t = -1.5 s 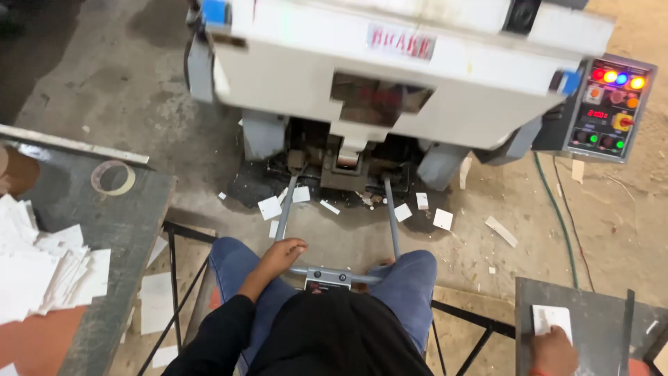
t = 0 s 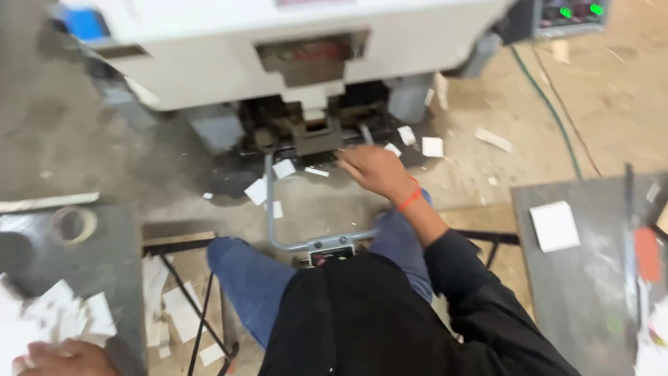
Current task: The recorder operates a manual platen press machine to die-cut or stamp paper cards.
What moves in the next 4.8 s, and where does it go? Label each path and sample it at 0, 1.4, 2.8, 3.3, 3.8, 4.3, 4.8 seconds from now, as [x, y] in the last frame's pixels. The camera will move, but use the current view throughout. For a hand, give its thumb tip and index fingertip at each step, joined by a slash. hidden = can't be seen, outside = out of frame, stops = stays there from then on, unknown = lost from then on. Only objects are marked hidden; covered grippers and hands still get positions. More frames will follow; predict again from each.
white paper card: hidden [538, 227] hidden hidden outside outside [302, 23]
white paper card: hidden hidden hidden [537, 229] [586, 205] [327, 119] [652, 162]
left hand: [75, 350]/[58, 348] [315, 211]/[322, 201] [156, 286]/[154, 281] [299, 240]/[298, 233] [292, 233]/[292, 223] [335, 179]/[314, 140] [327, 55]/[307, 57]
right hand: [344, 163]/[345, 158] [541, 231]/[548, 227] [463, 183]/[461, 173] [538, 230]/[544, 235] [594, 229]/[589, 218] [346, 136]/[334, 113] [639, 206]/[631, 201]

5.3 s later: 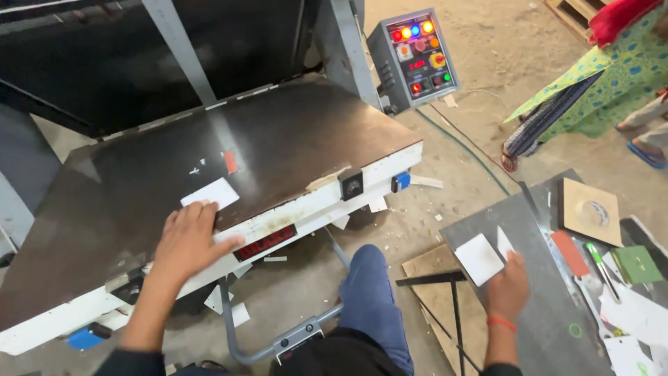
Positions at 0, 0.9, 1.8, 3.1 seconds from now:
white paper card: [210, 195] [258, 316] [315, 345] [319, 339]
white paper card: [505, 243] [492, 243] [481, 241] [477, 243]
left hand: [240, 238]/[215, 210] [248, 334]/[241, 319] [304, 324]/[301, 304] [311, 326]/[307, 301]
right hand: [503, 263]/[508, 253] [489, 255]/[493, 244] [484, 249]/[486, 237] [463, 242]/[477, 228]

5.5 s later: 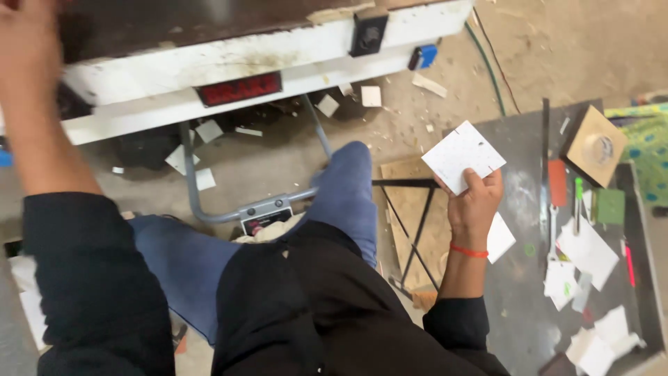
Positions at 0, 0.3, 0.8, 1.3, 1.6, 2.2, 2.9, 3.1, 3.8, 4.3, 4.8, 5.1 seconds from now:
white paper card: [463, 157] [429, 129] outside outside outside outside stops
white paper card: hidden hidden hidden hidden hidden hidden hidden hidden hidden [486, 168] [496, 178] [487, 186]
left hand: [46, 1]/[62, 6] [53, 16]/[60, 13] outside/[32, 10] outside/[30, 3] outside/[36, 5] outside/[48, 14] [292, 222]/[289, 202] [292, 225]/[290, 204] [271, 209]/[265, 189] [238, 209]/[237, 205] [248, 205]/[248, 202] [266, 220]/[255, 220]
right hand: [467, 170]/[477, 150] [435, 140]/[438, 126] outside outside outside [204, 120]/[204, 84] [361, 237]/[367, 211] [363, 234]/[367, 208] [426, 192]/[422, 182] [471, 178]/[488, 172] [473, 186]/[503, 176] [462, 189]/[477, 198]

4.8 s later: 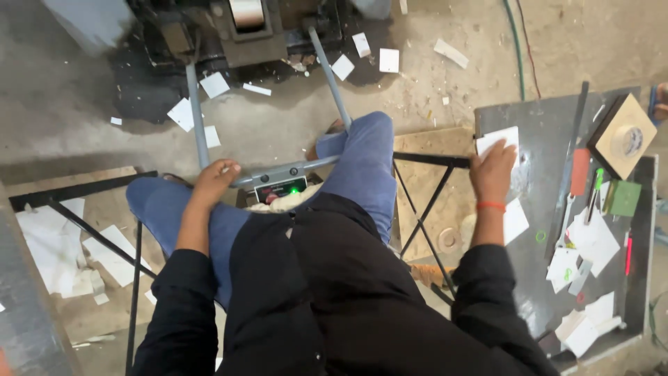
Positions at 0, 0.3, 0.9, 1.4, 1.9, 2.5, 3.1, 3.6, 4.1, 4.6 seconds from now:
white paper card: outside outside outside [256, 173] outside outside hidden hidden hidden hidden
white paper card: [498, 144] [488, 152] [490, 150] [473, 102] [308, 76] [297, 88] [289, 66] [229, 56] [228, 52] outside
left hand: [238, 169]/[238, 167] [257, 185]/[245, 185] [305, 195]/[315, 175] [267, 189]/[268, 165] outside [214, 240]/[206, 227] [279, 199]/[273, 180] [285, 206]/[280, 177] [288, 196]/[282, 183] [264, 192]/[259, 184]
right hand: [474, 152]/[506, 142] [463, 155]/[477, 164] [475, 164]/[475, 170] [478, 135]/[474, 118] [324, 111]/[310, 100] [304, 119]/[295, 107] [295, 98]/[287, 78] [241, 81]/[223, 64] [218, 85]/[218, 55] [188, 43]/[197, 22]

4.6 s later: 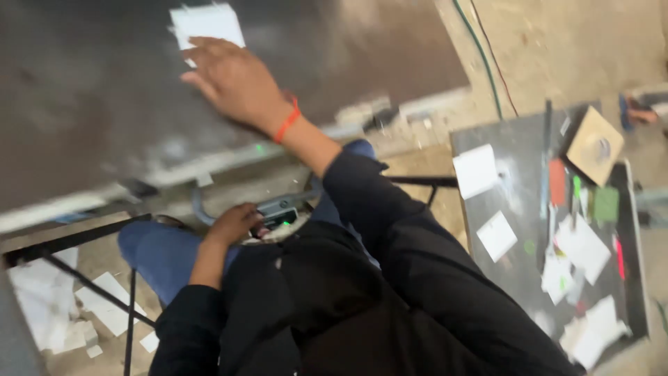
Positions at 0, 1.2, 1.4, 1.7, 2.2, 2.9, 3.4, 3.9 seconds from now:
white paper card: [208, 30] hidden hidden outside [234, 170] hidden hidden hidden
white paper card: hidden [480, 180] [482, 191] [511, 184] [234, 110] hidden hidden hidden
left hand: [260, 217]/[255, 209] [240, 221]/[239, 212] [227, 219]/[227, 213] [249, 215]/[253, 206] [262, 207]/[246, 163] [225, 233]/[220, 222] [248, 219]/[247, 217] [248, 218]/[244, 214]
right hand: [194, 83]/[203, 65] [468, 194]/[471, 194] [468, 201]/[471, 204] [500, 193]/[499, 183] [255, 128]/[241, 112] outside [458, 204]/[480, 200] [465, 209]/[469, 218]

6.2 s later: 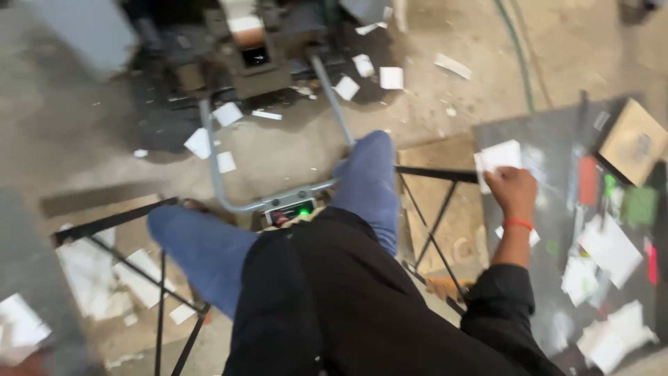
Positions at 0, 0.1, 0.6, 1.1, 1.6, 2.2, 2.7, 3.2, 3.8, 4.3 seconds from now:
white paper card: hidden hidden hidden [247, 140] outside hidden hidden hidden hidden hidden
white paper card: [499, 163] [509, 167] [520, 162] [248, 94] [208, 11] hidden hidden outside [203, 204] outside
white paper card: hidden hidden hidden hidden hidden [497, 161] [508, 175] [551, 149] [241, 86] outside
right hand: [488, 175]/[500, 179] [495, 178]/[503, 187] [516, 176]/[516, 170] [269, 116]/[252, 102] [204, 44]/[207, 16] [473, 171]/[496, 172] [497, 185]/[499, 193] [537, 183]/[534, 171] [261, 112]/[242, 97] outside

